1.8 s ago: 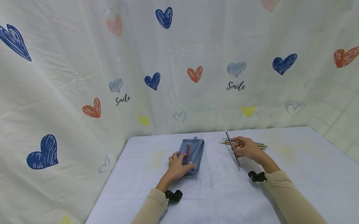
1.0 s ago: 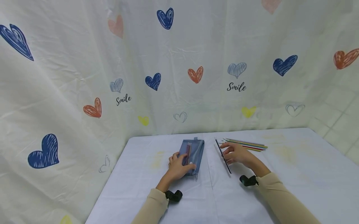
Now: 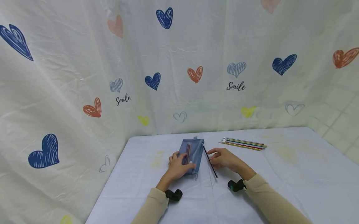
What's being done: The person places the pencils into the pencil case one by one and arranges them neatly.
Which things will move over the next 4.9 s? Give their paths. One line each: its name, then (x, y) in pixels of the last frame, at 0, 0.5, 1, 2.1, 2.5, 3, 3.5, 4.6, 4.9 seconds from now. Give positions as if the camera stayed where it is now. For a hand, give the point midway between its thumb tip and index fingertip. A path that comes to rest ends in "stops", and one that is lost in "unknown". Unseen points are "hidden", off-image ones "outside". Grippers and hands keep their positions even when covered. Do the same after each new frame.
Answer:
dark pencils: (210, 161) (203, 159) (199, 160) hidden hidden hidden hidden hidden hidden
right hand: (214, 158) (208, 155) (204, 155) (200, 157) (207, 155) (227, 148) (242, 145) (249, 148) (248, 150)

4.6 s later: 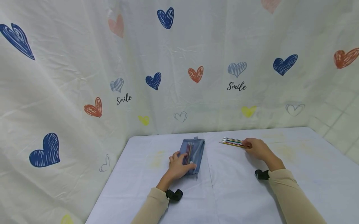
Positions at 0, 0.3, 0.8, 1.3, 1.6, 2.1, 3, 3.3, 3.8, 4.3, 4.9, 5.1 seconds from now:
yellow and orange pencils: (239, 146) (239, 147) (237, 151) (238, 152) (239, 152) (238, 152) (233, 153) (226, 156) (217, 160) (212, 161) (208, 162) (206, 161)
right hand: (250, 149) (249, 150) (247, 153) (246, 156) (247, 156) (244, 155) (236, 153) (230, 156) (221, 160) (215, 159) (210, 159) (208, 159)

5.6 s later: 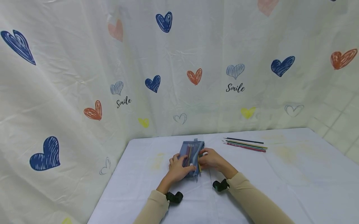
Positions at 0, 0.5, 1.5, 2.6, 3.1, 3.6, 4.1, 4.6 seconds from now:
red and pink pencils: (245, 147) (245, 147) (245, 147) (245, 147) (245, 147) (243, 148) (242, 152) (243, 156)
right hand: (203, 159) (203, 158) (212, 152) (246, 141) (249, 145) (251, 149) (248, 153) (247, 155)

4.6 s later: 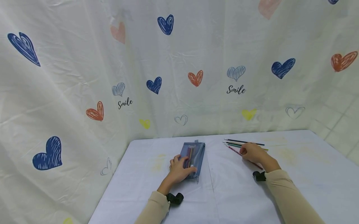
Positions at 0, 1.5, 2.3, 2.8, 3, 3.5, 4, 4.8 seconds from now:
red and pink pencils: (244, 157) (234, 152) (224, 157) (218, 161) (217, 162) (210, 166) (205, 164) hidden
right hand: (248, 157) (237, 147) (228, 151) (222, 156) (220, 157) (214, 160) (209, 158) (204, 157)

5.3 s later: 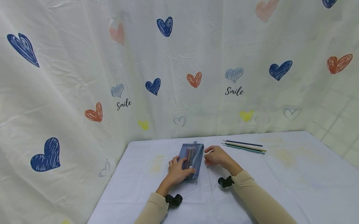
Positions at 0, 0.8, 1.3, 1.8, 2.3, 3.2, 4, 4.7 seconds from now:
teal and green pencils: (244, 149) (244, 149) (244, 149) (244, 149) (239, 149) (238, 154) (234, 153) (228, 155)
right hand: (210, 156) (230, 144) (240, 143) (245, 147) (246, 150) (244, 155) (238, 149) (232, 150)

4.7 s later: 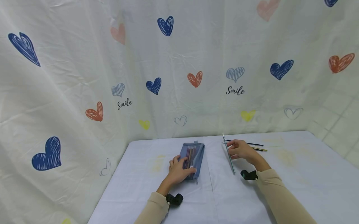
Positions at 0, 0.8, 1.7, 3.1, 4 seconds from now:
teal and green pencils: (229, 154) (220, 160) (213, 164) hidden hidden
right hand: (232, 150) (223, 155) (216, 159) (204, 156) (214, 154)

